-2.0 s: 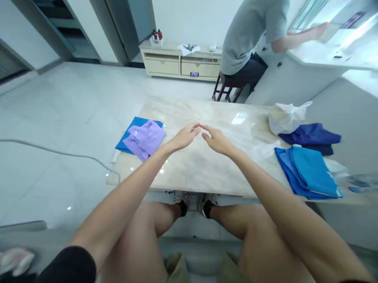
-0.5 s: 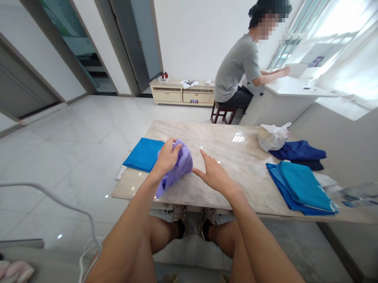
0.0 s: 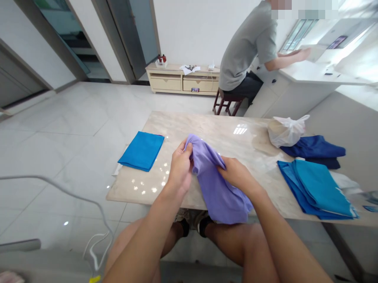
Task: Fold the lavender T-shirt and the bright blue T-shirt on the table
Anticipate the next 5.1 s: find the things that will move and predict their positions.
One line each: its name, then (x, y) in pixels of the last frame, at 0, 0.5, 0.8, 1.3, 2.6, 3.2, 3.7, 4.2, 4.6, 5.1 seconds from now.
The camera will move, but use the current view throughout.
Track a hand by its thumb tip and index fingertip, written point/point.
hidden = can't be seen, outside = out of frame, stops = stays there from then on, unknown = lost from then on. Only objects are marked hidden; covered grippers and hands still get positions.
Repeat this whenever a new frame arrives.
lavender T-shirt: (217, 182) (208, 156) (202, 162) (218, 164) (216, 175) (209, 177) (210, 172) (208, 177) (222, 172) (216, 172)
left hand: (196, 144)/(198, 142) (198, 145)/(199, 145) (197, 151)/(197, 150) (220, 155)/(213, 146) (186, 159)/(192, 159) (200, 176)/(197, 172) (190, 152)/(192, 147) (205, 158)/(199, 145) (213, 175)/(210, 176) (201, 158)/(200, 164)
right hand: (220, 166)/(216, 165) (228, 149)/(225, 149) (215, 153)/(210, 154) (229, 167)/(221, 164) (268, 144)/(266, 142) (213, 154)/(210, 155) (240, 153)/(242, 144) (212, 156)/(211, 157) (237, 140)/(232, 145) (235, 144)/(233, 152)

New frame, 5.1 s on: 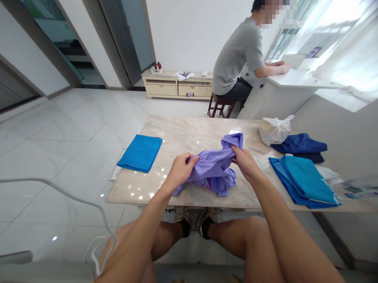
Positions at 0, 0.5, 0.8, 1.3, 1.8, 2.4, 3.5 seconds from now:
lavender T-shirt: (213, 167) (216, 168) (215, 169) (200, 165) (195, 164) stops
left hand: (198, 156)/(198, 162) (201, 163)/(198, 152) (204, 172)/(204, 169) (178, 146)/(177, 144) (169, 142)/(171, 147) (173, 146)/(173, 150) (178, 143)/(177, 150)
right hand: (229, 142)/(228, 149) (225, 143)/(224, 146) (222, 143)/(221, 146) (212, 151)/(214, 148) (217, 140)/(217, 146) (226, 138)/(228, 147) (212, 147)/(217, 155)

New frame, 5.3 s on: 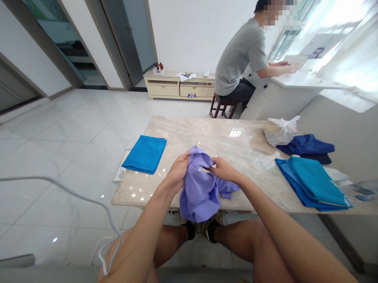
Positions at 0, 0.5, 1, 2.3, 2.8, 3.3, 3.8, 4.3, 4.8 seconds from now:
lavender T-shirt: (201, 186) (207, 173) (205, 177) (262, 216) (234, 220) (189, 203) (238, 190) (243, 222) (251, 221)
right hand: (206, 167)/(204, 170) (229, 141)/(229, 144) (228, 163)/(231, 161) (356, 170)/(325, 155) (283, 157)/(273, 133) (207, 217)/(219, 222) outside/(366, 134) (367, 282)/(355, 257) outside

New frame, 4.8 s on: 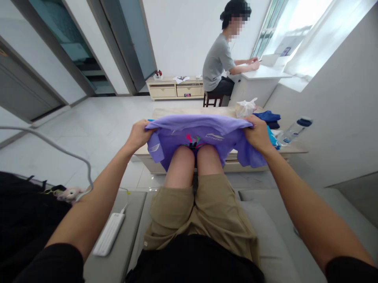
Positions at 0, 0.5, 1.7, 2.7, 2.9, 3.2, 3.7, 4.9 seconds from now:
lavender T-shirt: (200, 135) (197, 132) (196, 144) (196, 134) (195, 135) (196, 136) (197, 139) (198, 146)
left hand: (153, 129)/(155, 129) (148, 122)/(149, 124) (182, 132)/(178, 128) (180, 133)/(180, 133) (185, 133)/(183, 133) (181, 142)/(179, 140) (175, 144)/(175, 142) (177, 139)/(176, 137)
right hand: (242, 125)/(237, 123) (247, 116)/(241, 113) (204, 130)/(208, 127) (215, 136)/(214, 134) (210, 128)/(210, 131) (208, 139)/(209, 137) (217, 141)/(218, 139) (216, 137)/(219, 139)

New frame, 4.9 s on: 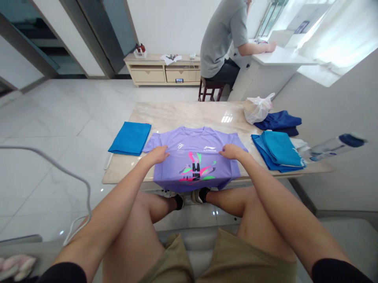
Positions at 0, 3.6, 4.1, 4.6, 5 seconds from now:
left hand: (168, 154)/(167, 149) (148, 144)/(144, 142) (142, 144)/(139, 137) unknown
right hand: (221, 150)/(224, 151) (245, 145)/(249, 143) (244, 145)/(248, 138) (224, 138)/(223, 138) (227, 141)/(225, 144)

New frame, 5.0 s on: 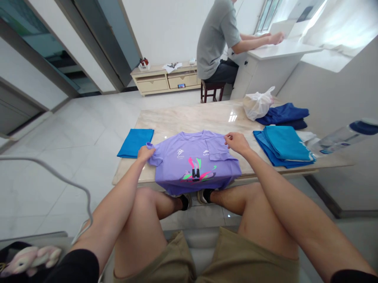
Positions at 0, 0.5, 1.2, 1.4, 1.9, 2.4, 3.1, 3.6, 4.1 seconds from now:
lavender T-shirt: (196, 162) (197, 162) (195, 162) (195, 162) (196, 164) (194, 162) (189, 150) (188, 159) (190, 157)
left hand: (154, 150)/(152, 151) (175, 139)/(175, 138) (181, 156)/(182, 148) (179, 157)/(182, 150) (172, 145)/(171, 138) (169, 141)/(170, 140) (163, 130)/(165, 128) (155, 171)/(159, 170) (177, 171)/(170, 154)
right hand: (226, 138)/(224, 141) (224, 141)/(222, 142) (208, 153)/(209, 145) (212, 151)/(210, 146) (215, 142)/(213, 133) (213, 135)/(213, 133) (215, 121)/(212, 119) (221, 173)/(217, 171) (205, 162)/(210, 149)

